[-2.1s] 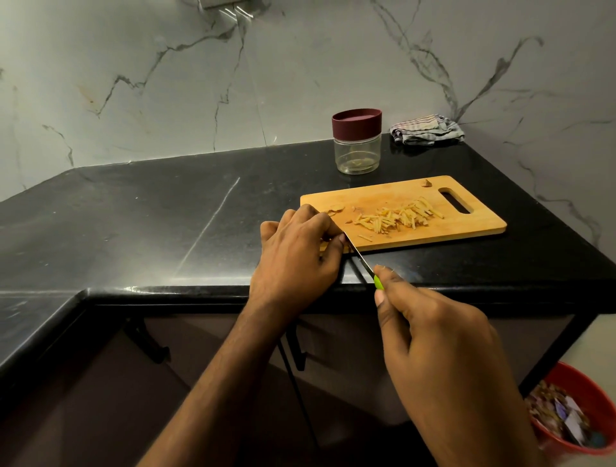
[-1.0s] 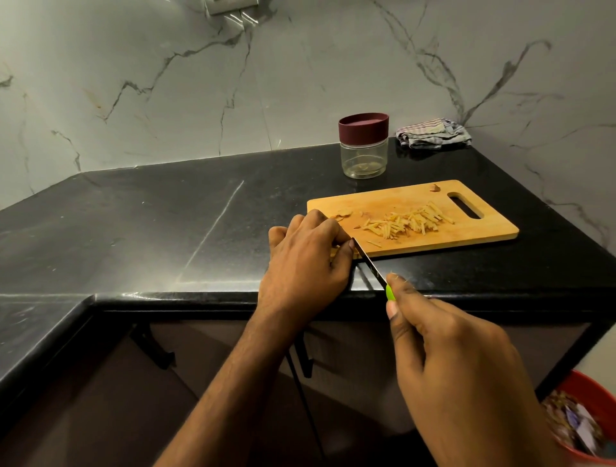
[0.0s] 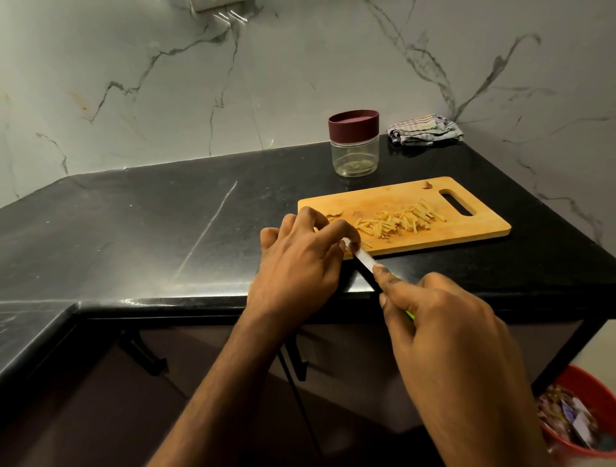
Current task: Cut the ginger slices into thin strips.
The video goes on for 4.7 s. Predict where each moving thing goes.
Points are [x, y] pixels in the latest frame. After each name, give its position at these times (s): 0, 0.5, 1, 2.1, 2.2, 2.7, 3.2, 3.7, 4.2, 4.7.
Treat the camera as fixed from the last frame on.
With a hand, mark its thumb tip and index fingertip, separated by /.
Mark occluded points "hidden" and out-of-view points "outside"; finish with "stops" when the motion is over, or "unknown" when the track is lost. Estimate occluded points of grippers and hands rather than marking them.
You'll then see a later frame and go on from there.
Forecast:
left hand: [343, 240]/[357, 233] [342, 241]/[337, 223] [343, 242]/[338, 244] [343, 242]/[334, 254] [342, 242]/[334, 254] [340, 243]/[361, 235] [336, 240]/[336, 242] [338, 238]/[333, 247] [339, 240]/[332, 247] [338, 242]/[360, 225]
right hand: [374, 309]/[370, 266] [375, 307]/[370, 264] [378, 304]/[370, 266] [364, 301]/[365, 274] [366, 313]/[367, 277] [373, 318]/[371, 274] [377, 298]/[373, 265] [377, 302]/[373, 274] [373, 313]/[371, 275] [375, 324]/[373, 276]

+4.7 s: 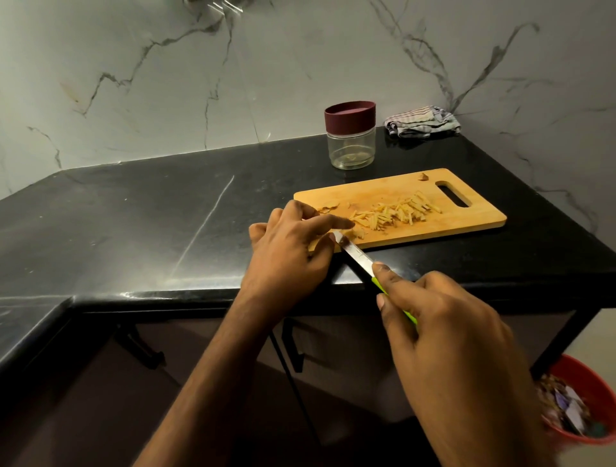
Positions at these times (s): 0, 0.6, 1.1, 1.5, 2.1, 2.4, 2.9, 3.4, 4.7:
small knife with green handle: [375, 275] [370, 274] [372, 277] [369, 273] [379, 272] [386, 273] [376, 270] [395, 248] [397, 236]
thin ginger slice: hidden [331, 238] [332, 240] [332, 239] [333, 237] [333, 236] [323, 221] [322, 220] [333, 229]
left hand: [334, 234]/[355, 217] [330, 231]/[326, 234] [335, 231]/[332, 238] [335, 232]/[330, 239] [328, 228]/[350, 226] [323, 227]/[351, 209] [317, 224]/[330, 205] [329, 223]/[318, 199] [333, 221]/[335, 215]
right hand: [370, 315]/[369, 268] [364, 294]/[363, 264] [370, 291]/[363, 268] [365, 288]/[362, 264] [377, 308]/[375, 264] [383, 309]/[381, 262] [375, 286]/[373, 259] [393, 275]/[395, 236] [400, 246]/[396, 220]

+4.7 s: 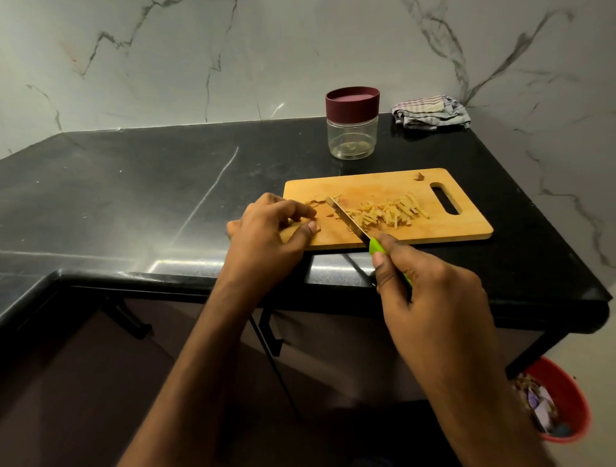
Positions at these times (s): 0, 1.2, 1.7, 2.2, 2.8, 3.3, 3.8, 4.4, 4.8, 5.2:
small knife with green handle: [373, 245] [339, 259] [350, 263] [361, 258] [343, 268] [340, 273] [353, 263] [353, 265] [336, 268] [346, 265]
left hand: [317, 218]/[320, 212] [317, 220]/[315, 225] [318, 221]/[317, 208] [316, 222]/[321, 194] [315, 221]/[308, 228] [315, 220]/[309, 227] [304, 215]/[312, 217] [298, 227]/[338, 208] [297, 219]/[313, 198] [308, 220]/[310, 202]
right hand: [374, 255]/[375, 227] [331, 278]/[337, 251] [347, 287]/[344, 254] [357, 285]/[360, 243] [337, 283]/[339, 260] [335, 288]/[333, 272] [350, 283]/[352, 254] [352, 295]/[349, 254] [331, 285]/[334, 259] [339, 285]/[342, 256]

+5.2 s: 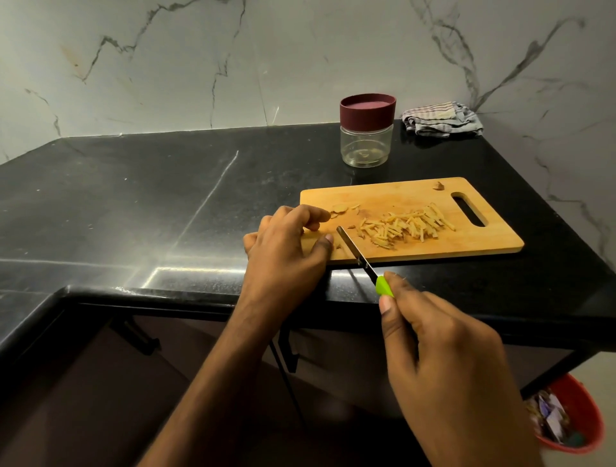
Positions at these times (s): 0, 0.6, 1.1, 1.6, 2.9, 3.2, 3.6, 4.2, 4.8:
small knife with green handle: [380, 283] [366, 280] [386, 278] [385, 286] [395, 275] [406, 264] [397, 263] [420, 248] [410, 233]
pile of thin ginger strips: [404, 226] [404, 226] [404, 226] [404, 226] [404, 226] [413, 224] [414, 224] [423, 222] [416, 222]
left hand: [330, 232]/[332, 214] [336, 233]/[319, 211] [335, 235]/[327, 217] [336, 237]/[360, 235] [333, 221]/[333, 220] [339, 223]/[334, 217] [338, 227]/[334, 217] [344, 231]/[334, 212] [354, 205]/[339, 193]
right hand: [375, 305]/[374, 273] [362, 295]/[361, 271] [387, 305]/[385, 261] [381, 323]/[382, 272] [395, 294]/[390, 273] [404, 291]/[406, 257] [396, 279]/[395, 260] [419, 263]/[421, 239] [412, 243]/[413, 227]

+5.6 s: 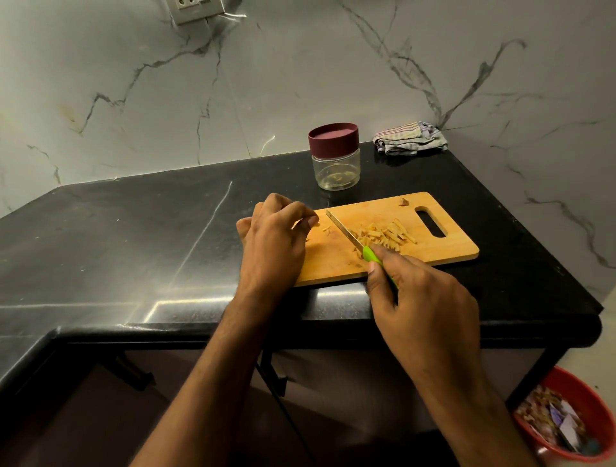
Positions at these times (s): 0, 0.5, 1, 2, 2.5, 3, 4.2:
small knife with green handle: [368, 252] [367, 256] [365, 270] [353, 295] [344, 289] [357, 296] [349, 294]
small bunch of ginger slices: [313, 225] [308, 255] [309, 258] [316, 259] stops
left hand: [313, 218]/[318, 217] [306, 242]/[308, 242] [306, 255]/[307, 250] [316, 253]/[318, 251] [316, 257]/[319, 255] [316, 254]/[318, 243] [316, 253]/[316, 253]
right hand: [367, 267]/[371, 249] [370, 266]/[373, 247] [364, 282]/[368, 249] [351, 311]/[350, 276] [341, 311]/[340, 277] [354, 324]/[351, 288] [348, 316]/[345, 285]

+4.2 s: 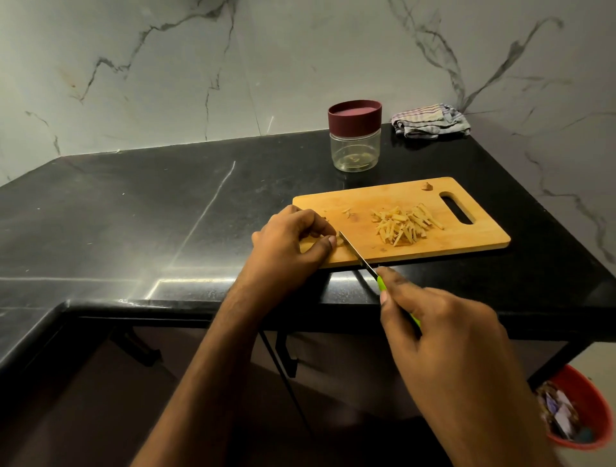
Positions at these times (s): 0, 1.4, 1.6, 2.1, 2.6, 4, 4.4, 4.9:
small knife with green handle: [379, 279] [390, 283] [388, 285] [387, 286] [379, 293] [390, 283] [378, 292] [380, 293]
left hand: [339, 236]/[339, 235] [339, 235]/[340, 235] [343, 238]/[340, 242] [344, 239]/[338, 246] [345, 238]/[333, 246] [342, 239]/[338, 228] [341, 238]/[333, 246] [341, 238]/[332, 247]
right hand: [379, 302]/[374, 270] [384, 307]/[385, 275] [383, 303]/[384, 272] [383, 307]/[382, 271] [380, 307]/[375, 278] [387, 304]/[386, 267] [374, 312]/[374, 276] [376, 312]/[371, 286]

